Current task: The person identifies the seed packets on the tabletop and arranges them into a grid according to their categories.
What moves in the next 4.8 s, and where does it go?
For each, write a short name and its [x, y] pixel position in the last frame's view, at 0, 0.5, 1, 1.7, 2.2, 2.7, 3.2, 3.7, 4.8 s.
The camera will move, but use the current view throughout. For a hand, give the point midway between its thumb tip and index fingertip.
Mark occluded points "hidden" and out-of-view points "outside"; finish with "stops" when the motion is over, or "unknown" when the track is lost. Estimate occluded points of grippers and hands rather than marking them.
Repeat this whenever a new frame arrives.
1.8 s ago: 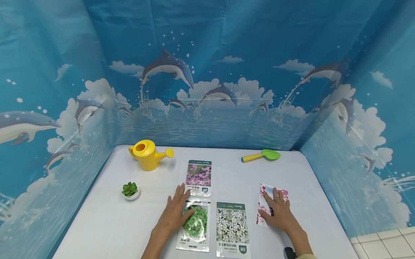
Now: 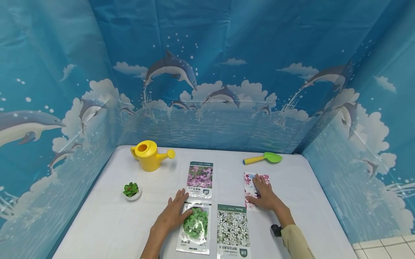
white seed packet with pink blossoms: [257, 191] [253, 188] [249, 185] [241, 183] [234, 182] [230, 182] stops
right hand: [255, 187] [251, 184] [247, 181] [239, 179] [233, 178] [229, 177] [227, 177] [227, 177] [229, 227]

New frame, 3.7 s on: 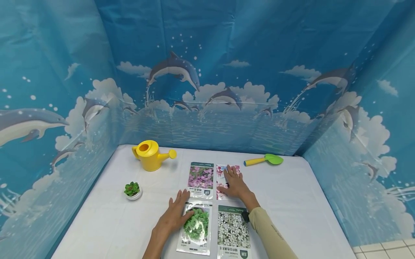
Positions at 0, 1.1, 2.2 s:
left hand: [197, 201] [211, 225] [212, 224]
right hand: [228, 178] [229, 228] [226, 225]

